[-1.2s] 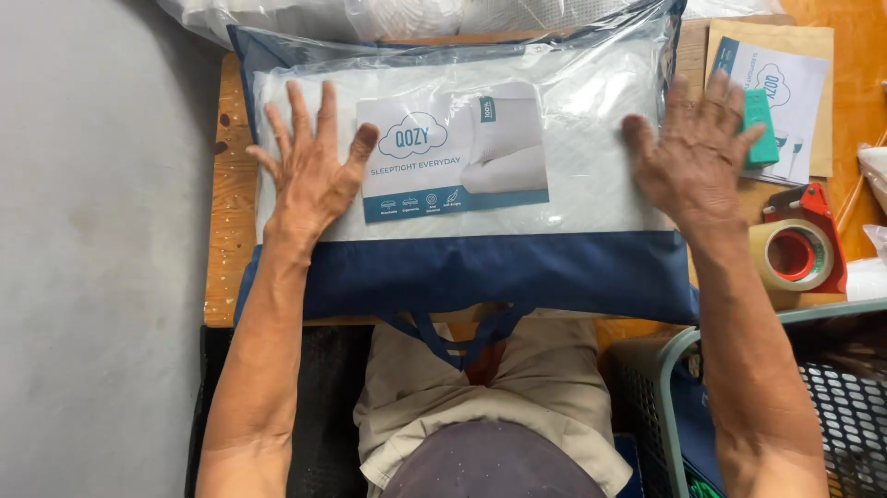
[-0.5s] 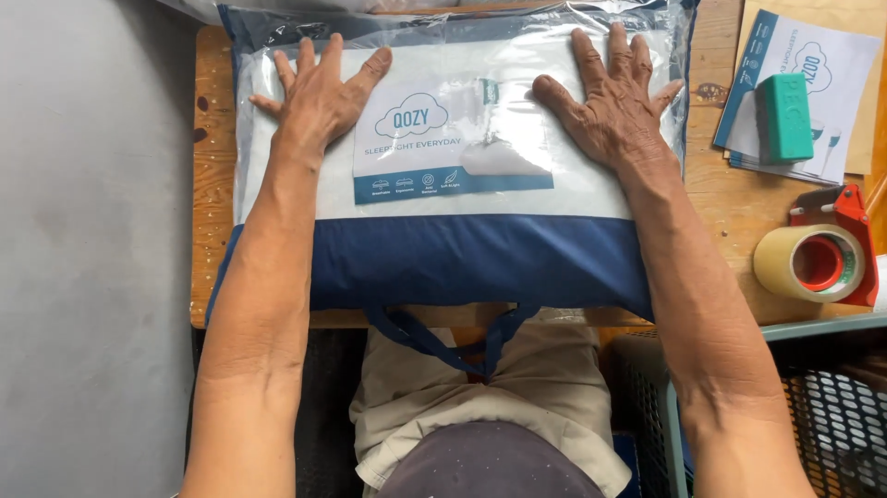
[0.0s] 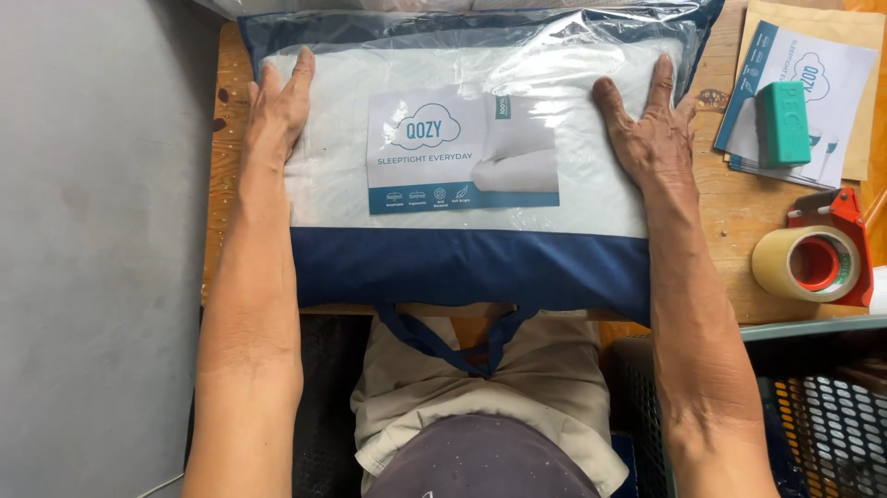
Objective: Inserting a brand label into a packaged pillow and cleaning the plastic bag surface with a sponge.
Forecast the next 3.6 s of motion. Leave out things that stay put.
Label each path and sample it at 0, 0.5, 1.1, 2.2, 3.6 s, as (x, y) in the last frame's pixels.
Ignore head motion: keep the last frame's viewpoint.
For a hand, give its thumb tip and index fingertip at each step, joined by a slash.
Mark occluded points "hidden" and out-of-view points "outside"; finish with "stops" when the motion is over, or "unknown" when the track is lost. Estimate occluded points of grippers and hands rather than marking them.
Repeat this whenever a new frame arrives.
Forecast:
white pillow in clear and navy plastic bag: (468, 163) (466, 188) (452, 190) (456, 177) (463, 188)
left hand: (302, 50)/(262, 67) (272, 165)/(250, 146) (422, 218)/(395, 146) (462, 203)/(427, 128) (296, 226)/(247, 179)
right hand: (603, 80)/(670, 54) (638, 148)/(684, 129) (534, 210)/(572, 137) (486, 187)/(514, 108) (607, 210)/(678, 164)

